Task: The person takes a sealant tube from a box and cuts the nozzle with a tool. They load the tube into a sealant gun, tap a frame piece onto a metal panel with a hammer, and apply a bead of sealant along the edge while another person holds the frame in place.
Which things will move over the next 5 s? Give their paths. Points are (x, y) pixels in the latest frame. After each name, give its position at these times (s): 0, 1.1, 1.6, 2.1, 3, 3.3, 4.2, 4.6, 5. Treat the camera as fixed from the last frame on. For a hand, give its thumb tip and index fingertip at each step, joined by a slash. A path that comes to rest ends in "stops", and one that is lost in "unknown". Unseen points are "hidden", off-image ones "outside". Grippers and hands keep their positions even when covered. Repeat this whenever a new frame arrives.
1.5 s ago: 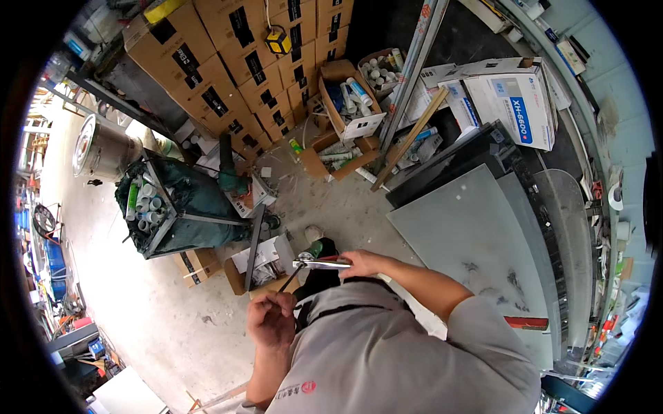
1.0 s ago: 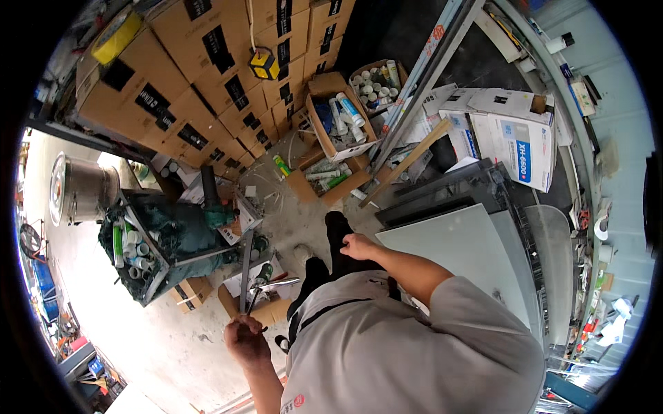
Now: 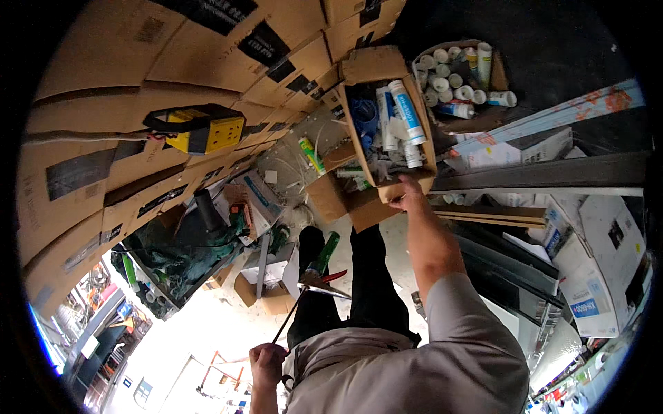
green and metal sealant gun: (314, 275) (298, 209) (306, 196) (306, 197) (297, 221) (266, 260) (310, 274) (309, 264) (309, 267)
open cardboard box of blue and white tubes: (385, 124) (363, 167) (365, 165) (369, 166) (337, 214) (299, 240) (284, 194) stops
open cardboard box of green tubes: (350, 188) (350, 188) (350, 188) (350, 188) (350, 188) (350, 188) (350, 188) (364, 175) (373, 178)
left hand: (271, 349)/(281, 353) (302, 227)/(298, 241) (345, 208)/(332, 212) (339, 208)/(335, 210) (317, 259)/(316, 262) (295, 294)/(291, 294) (327, 315)/(328, 316) (326, 310)/(325, 311) (330, 307)/(328, 311)
right hand: (400, 174)/(399, 182) (360, 218)/(361, 212) (365, 215)/(357, 215) (395, 182)/(404, 175) (382, 221)/(389, 223) (344, 245)/(357, 248) (307, 186)/(310, 186) (321, 174)/(316, 174) (385, 162)/(391, 160)

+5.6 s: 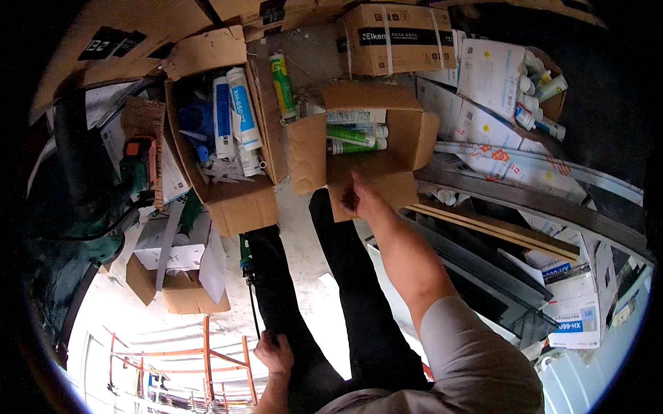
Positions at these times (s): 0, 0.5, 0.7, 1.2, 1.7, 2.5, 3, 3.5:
green and metal sealant gun: (248, 265) (247, 269) (253, 265) (251, 263) (251, 264) outside outside outside
green and white sealant tube: (350, 136) (350, 136) (358, 135) (357, 145) (376, 176) hidden hidden hidden
left hand: (280, 335)/(277, 341) (271, 339)/(268, 345) (265, 337)/(261, 346) (262, 334)/(258, 342) (277, 332)/(274, 337) outside unknown
right hand: (354, 166)/(344, 182) (344, 164)/(355, 161) (346, 146)/(353, 142) (361, 162)/(358, 143) (361, 190)/(363, 176) outside unknown

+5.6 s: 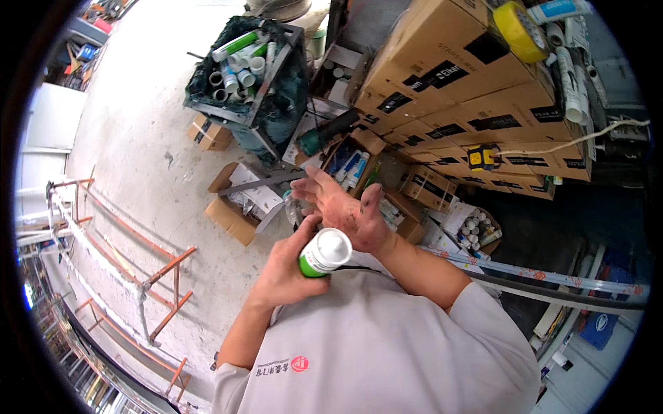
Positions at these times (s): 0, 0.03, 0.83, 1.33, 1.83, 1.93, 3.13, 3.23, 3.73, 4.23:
green and metal sealant gun: (295, 211) (292, 217) (291, 229) (302, 230) (295, 216) (293, 218) (308, 199) (315, 197) (324, 235) (297, 228)
green and white sealant tube: (323, 255) (324, 258) (350, 269) (335, 277) (293, 273) (285, 275) (284, 247) (278, 246) (294, 246) (265, 236)
white plastic nozzle: hidden hidden hidden hidden hidden hidden (294, 214) (286, 212) (299, 211) (242, 170)
black cutting tool: (559, 82) (559, 82) (559, 82) (559, 82) (559, 82) (559, 82) (559, 82) (559, 82) (548, 72) (333, 191)
left hand: (326, 279)/(324, 225) (328, 282)/(323, 222) (345, 291)/(337, 225) (332, 294)/(337, 251) (301, 285)/(299, 270) (294, 286)/(293, 276) (291, 273)/(295, 246) (290, 270)/(290, 243) (302, 273)/(303, 248) (273, 243)/(266, 198)
right hand: (385, 182)/(306, 170) (379, 186)/(302, 171) (365, 186)/(292, 173) (350, 197)/(296, 194) (333, 200)/(336, 198) (329, 196)/(332, 191) (333, 173)/(336, 166) (470, 96)/(468, 94) (552, 82)/(555, 79) (336, 181)/(323, 179)

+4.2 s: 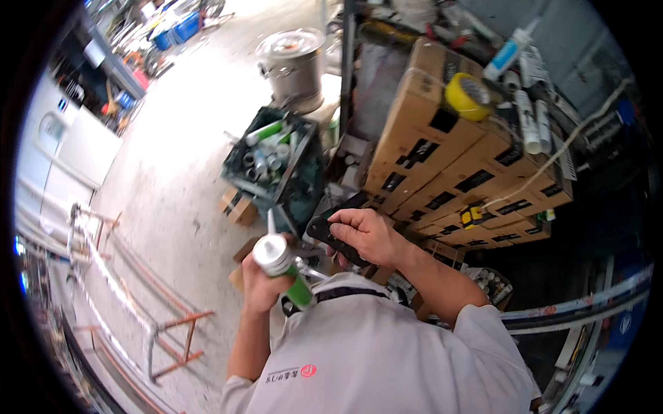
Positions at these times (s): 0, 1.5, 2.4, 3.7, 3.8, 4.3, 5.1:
green and white sealant tube: (285, 271) (285, 297) (289, 305) (283, 310) stops
white plastic nozzle: (271, 223) (286, 248) (297, 252) (301, 249) (302, 249) (299, 256) (298, 255)
black cutting tool: (334, 237) (302, 211) (313, 212) (276, 268) (276, 267) (278, 273) (274, 273)
left hand: (290, 277)/(287, 244) (299, 317)/(302, 287) (303, 328)/(307, 297) (290, 324)/(301, 296) (289, 322)/(300, 297) (298, 304)/(307, 280) (281, 312)/(301, 278)
right hand: (335, 229)/(327, 230) (286, 250)/(291, 227) (298, 255)/(300, 230) (296, 294)/(298, 238) (296, 294)/(299, 240) (292, 297)/(300, 249) (289, 298)/(299, 252)

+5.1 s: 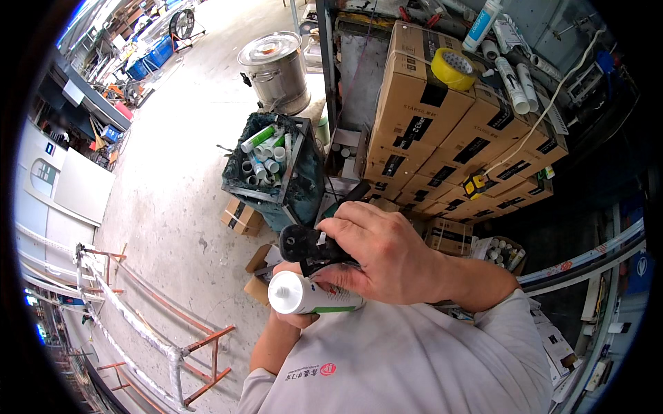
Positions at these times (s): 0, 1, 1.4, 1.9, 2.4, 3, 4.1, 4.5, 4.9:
green and metal sealant gun: hidden hidden hidden (419, 246) (394, 253) hidden hidden hidden hidden
green and white sealant tube: (313, 295) (318, 285) (340, 283) (380, 285) (374, 277) (345, 278) (326, 302) (321, 304) (318, 304)
white plastic nozzle: (321, 240) (324, 242) (346, 247) (389, 249) (347, 233) (321, 235) (308, 261) (303, 264) (298, 256)
black cutting tool: (311, 247) (337, 213) (369, 222) (412, 191) (394, 237) (362, 252) (303, 259) (297, 263) (292, 266)
left hand: (313, 301)/(327, 263) (320, 296)/(328, 267) (353, 289)/(352, 275) (383, 300)/(388, 278) (382, 288)/(369, 257) (358, 290)/(342, 261) (310, 279)/(315, 270) (301, 281)/(305, 257) (292, 279)/(305, 263)
right hand: (323, 279)/(327, 230) (337, 242)/(348, 195) (368, 240)/(371, 226) (409, 218)/(409, 221) (407, 243)/(407, 232) (378, 255)/(383, 244) (322, 281)/(313, 236) (317, 284)/(308, 241) (313, 285)/(306, 245)

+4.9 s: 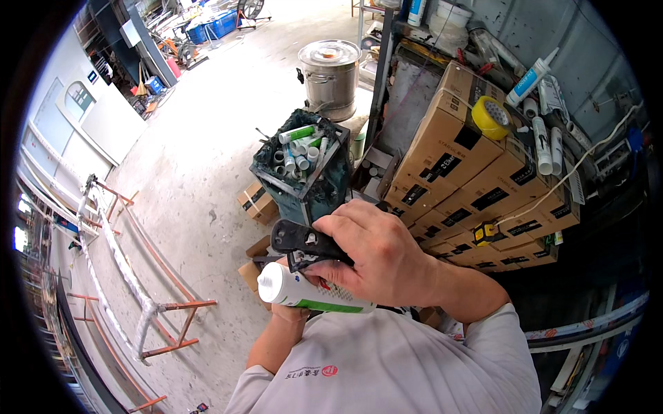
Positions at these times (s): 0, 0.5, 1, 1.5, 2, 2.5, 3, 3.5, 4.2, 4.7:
green and metal sealant gun: hidden hidden hidden hidden (355, 252) (376, 251) (294, 333) (237, 379) (139, 400) (117, 388)
green and white sealant tube: (314, 291) (311, 287) (310, 283) (306, 278) (323, 273) (344, 275) (326, 303) (221, 376) outside (125, 404)
white plastic nozzle: (310, 242) (310, 239) (310, 238) (311, 237) (313, 229) (334, 230) (342, 266) (218, 360) (140, 403) (120, 394)
black cutting tool: (307, 243) (308, 240) (308, 236) (308, 233) (421, 141) (514, 132) hidden hidden hidden hidden
left hand: (298, 260)/(313, 251) (279, 265)/(307, 238) (279, 261)/(302, 234) (274, 251)/(301, 243) (302, 277)/(309, 261) (323, 289)/(332, 267) (336, 326)/(344, 297) (230, 391)/(229, 373) outside/(148, 409) (126, 405)/(122, 398)
right hand: (319, 267)/(325, 228) (321, 264)/(326, 225) (317, 263)/(325, 222) (317, 254)/(327, 221) (429, 145)/(439, 126) (519, 131)/(522, 129) (349, 261)/(341, 250) (217, 346)/(214, 352) (138, 399)/(139, 399) (127, 379)/(133, 377)

